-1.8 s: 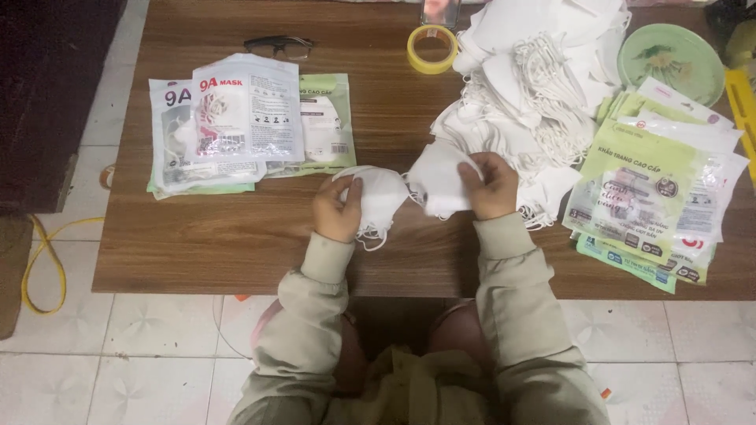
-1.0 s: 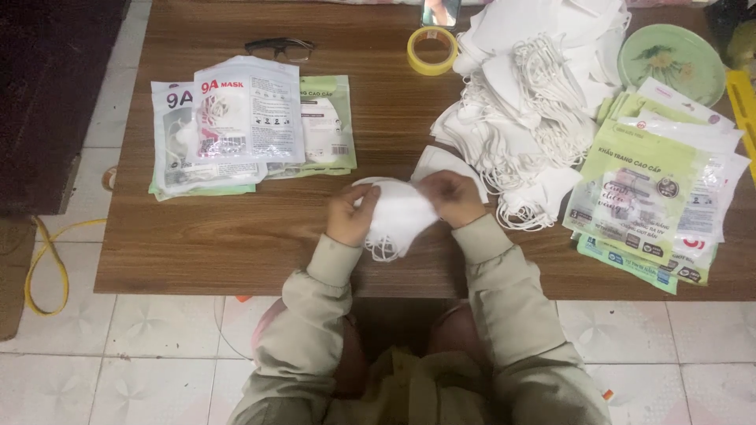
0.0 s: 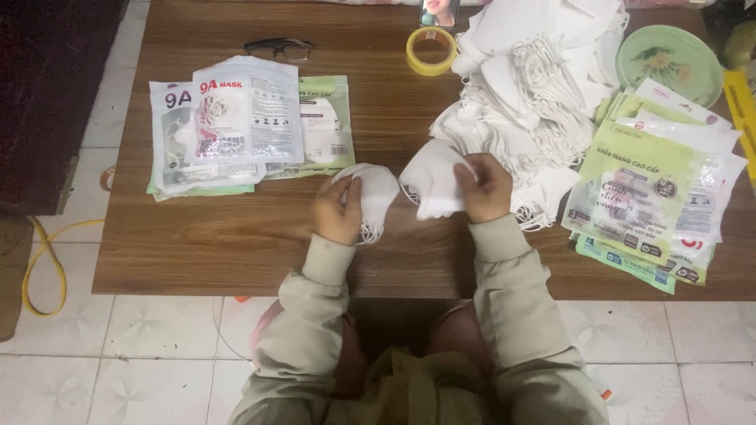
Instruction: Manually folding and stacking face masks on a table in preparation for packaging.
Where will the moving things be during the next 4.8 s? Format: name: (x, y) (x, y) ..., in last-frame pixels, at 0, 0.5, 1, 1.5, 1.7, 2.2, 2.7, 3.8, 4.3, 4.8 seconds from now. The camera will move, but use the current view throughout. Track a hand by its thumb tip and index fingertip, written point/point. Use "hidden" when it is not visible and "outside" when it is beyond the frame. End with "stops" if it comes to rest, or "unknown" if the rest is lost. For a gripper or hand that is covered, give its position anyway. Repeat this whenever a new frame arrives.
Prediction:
stack of white face masks: (371, 198) (383, 214) (385, 211) (388, 210) (388, 210) (385, 210) (378, 204) (385, 206) (405, 214) (384, 207)
white face mask: (436, 179) (406, 218) hidden hidden hidden hidden hidden hidden hidden hidden
white face mask: hidden (444, 169) (434, 176) (435, 182) (433, 183) (432, 183) (436, 181) hidden hidden hidden
white face mask: hidden hidden hidden hidden hidden hidden hidden (431, 178) (454, 177) (431, 196)
left hand: (357, 179)/(356, 178) (377, 188)/(381, 190) (372, 187)/(372, 186) (369, 186)/(370, 185) (367, 185)/(369, 185) (368, 187)/(369, 186) (361, 181)/(362, 180) (365, 183)/(365, 182) (386, 192)/(384, 190) (366, 178)/(371, 177)
right hand: (453, 166)/(459, 160) (410, 196)/(417, 192) (436, 180)/(446, 166) (432, 201)/(457, 166) (433, 201)/(453, 173) (435, 199)/(453, 164) (446, 167)/(449, 162) (434, 194)/(446, 167) (477, 171)/(481, 164) (441, 178)/(445, 169)

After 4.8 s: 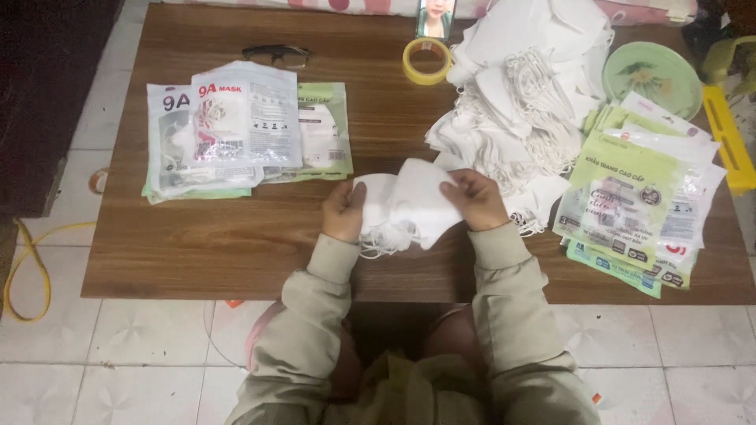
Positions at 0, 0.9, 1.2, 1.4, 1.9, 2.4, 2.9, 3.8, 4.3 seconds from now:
stack of white face masks: (380, 213) (396, 216) (396, 218) (381, 205) (376, 204) (366, 202) (365, 199) (369, 193) (368, 193)
white face mask: hidden (458, 175) (458, 175) (447, 177) (435, 191) (404, 201) hidden hidden hidden
small bunch of white face masks: hidden hidden hidden hidden hidden hidden (394, 224) (445, 189) (445, 186)
left hand: (363, 184)/(367, 182) (378, 190)/(376, 182) (386, 203)/(396, 198) (359, 193)/(369, 179) (357, 183)/(358, 174) (366, 181)/(359, 175) (351, 183)/(350, 178) stops
right hand: (436, 184)/(440, 175) (399, 206)/(413, 179) (420, 187)/(424, 177) (440, 193)/(445, 185) (440, 203)/(459, 174) (415, 190)/(423, 178) (389, 210)/(404, 184) (476, 184)/(482, 178) (483, 174)/(486, 172)

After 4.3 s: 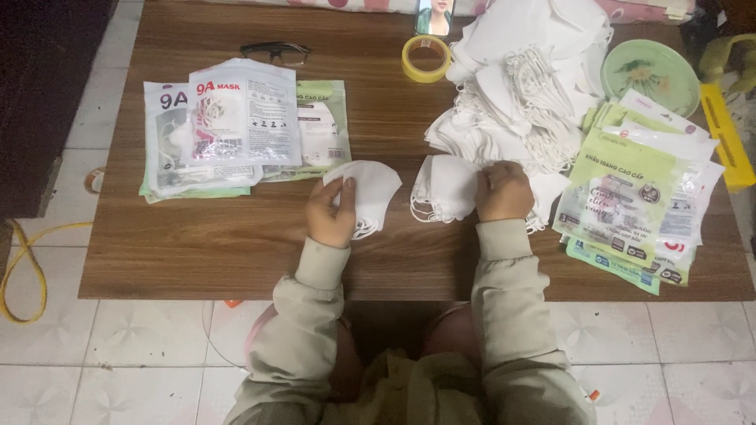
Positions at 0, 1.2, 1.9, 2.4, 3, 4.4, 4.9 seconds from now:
stack of white face masks: (367, 194) (384, 211) (386, 211) (379, 206) (381, 209) (367, 196) (377, 214)
white face mask: hidden hidden hidden (442, 183) (404, 206) hidden hidden
white face mask: hidden hidden hidden hidden hidden (431, 188) (406, 211)
left hand: (350, 180)/(354, 179) (376, 190)/(380, 193) (365, 190)/(369, 192) (360, 185)/(364, 185) (369, 187)/(372, 187) (357, 183)/(356, 180) (376, 189)/(378, 189)
right hand: (482, 174)/(486, 171) (419, 189)/(420, 186) (425, 182)/(423, 174) (468, 183)/(475, 169) (419, 190)/(422, 183) (457, 170)/(460, 165) (413, 193)/(418, 190)

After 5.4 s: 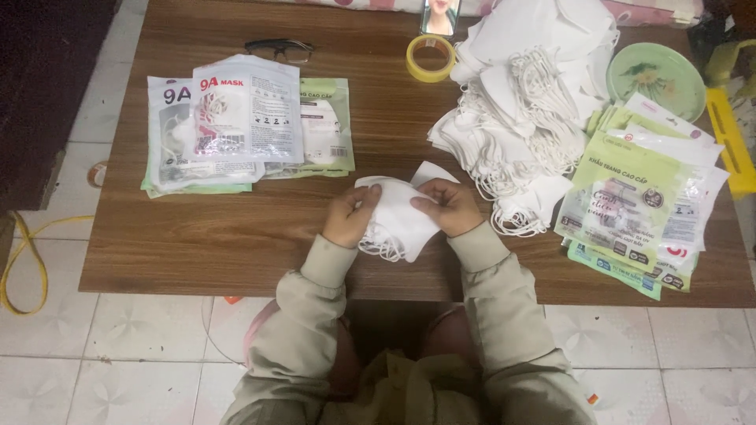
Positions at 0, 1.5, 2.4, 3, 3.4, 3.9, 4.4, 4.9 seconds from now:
stack of white face masks: (387, 216) (391, 214) (398, 216) (401, 218) (404, 216) (397, 219) (329, 172) (355, 180)
white face mask: hidden hidden (435, 190) (466, 163) (418, 217) hidden hidden hidden
small bunch of white face masks: hidden hidden hidden hidden hidden hidden (375, 210) (429, 204)
left hand: (386, 187)/(388, 193) (379, 191)/(377, 188) (381, 193)/(372, 191) (390, 199)/(386, 194) (382, 188)/(388, 185) (395, 199)/(391, 188) (318, 173)/(322, 154) (336, 180)/(329, 164)
right hand: (411, 199)/(417, 193) (417, 195)/(422, 189) (442, 198)/(459, 175) (472, 163)/(489, 152) (421, 199)/(424, 198) (410, 197)/(412, 193) (380, 212)/(402, 179) (446, 206)/(458, 182)

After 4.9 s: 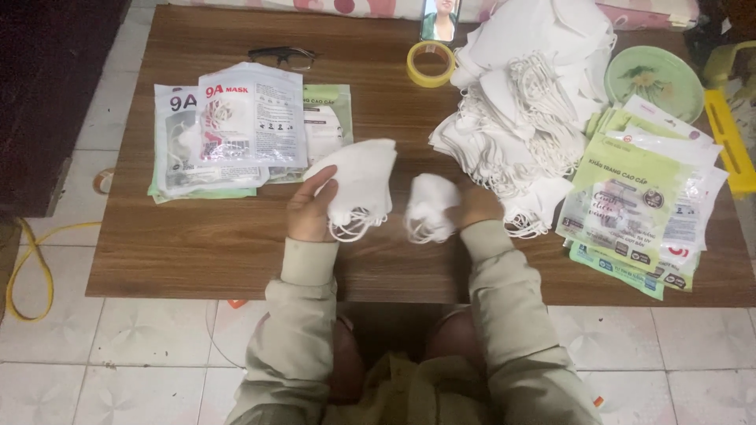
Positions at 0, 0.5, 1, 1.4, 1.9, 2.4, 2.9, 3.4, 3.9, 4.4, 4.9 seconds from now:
stack of white face masks: (358, 183) (372, 202) (367, 200) (388, 215) (394, 217) (390, 214) (376, 209) (389, 216) (382, 204) stops
small bunch of white face masks: (431, 207) (444, 202) (450, 193) (456, 184) (456, 184) (456, 184) (456, 184) (456, 184) (440, 199) (440, 204) (463, 192)
white face mask: hidden hidden (420, 199) (405, 215) hidden hidden hidden hidden hidden hidden hidden
white face mask: hidden hidden hidden hidden hidden hidden (421, 201) (403, 218) hidden hidden hidden
left hand: (339, 183)/(333, 168) (361, 191)/(361, 181) (366, 186)/(362, 181) (373, 188)/(384, 193) (389, 202)/(389, 198) (365, 191)/(373, 191) (360, 183)/(372, 190) (386, 194)/(383, 196) (364, 187)/(367, 186) stops
right hand: (448, 209)/(459, 185) (471, 197)/(474, 184) (438, 185)/(444, 178) (423, 197)/(425, 192) (413, 204)/(417, 191) (408, 198)/(414, 184) (438, 182)/(442, 178) (419, 194)/(419, 188) (444, 207)/(462, 177) (447, 207)/(459, 185) (485, 180)/(486, 172)

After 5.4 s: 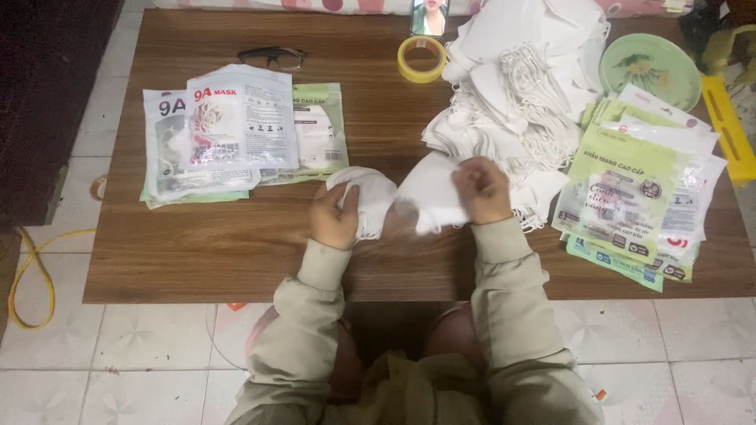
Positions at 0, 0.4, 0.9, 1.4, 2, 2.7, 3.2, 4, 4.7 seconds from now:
stack of white face masks: (369, 201) (383, 217) (381, 211) (376, 204) (377, 204) (387, 215) (382, 205) stops
white face mask: (432, 192) (402, 223) hidden hidden hidden hidden hidden hidden hidden
white face mask: hidden hidden hidden hidden (460, 182) (404, 221) hidden hidden hidden
white face mask: hidden hidden hidden hidden hidden hidden hidden (431, 187) (386, 197)
left hand: (354, 185)/(356, 183) (374, 193)/(377, 196) (366, 193)/(365, 189) (362, 189)/(360, 184) (362, 188)/(361, 183) (377, 193)/(376, 194) (365, 188)/(363, 184) (363, 189)/(361, 184) (352, 187)/(354, 183)
right hand: (451, 170)/(456, 161) (403, 201)/(407, 195) (437, 183)/(441, 177) (479, 184)/(485, 173) (487, 169)/(492, 170) (414, 196)/(412, 190) (478, 175)/(482, 168) (450, 174)/(456, 165) (416, 213)/(391, 176)

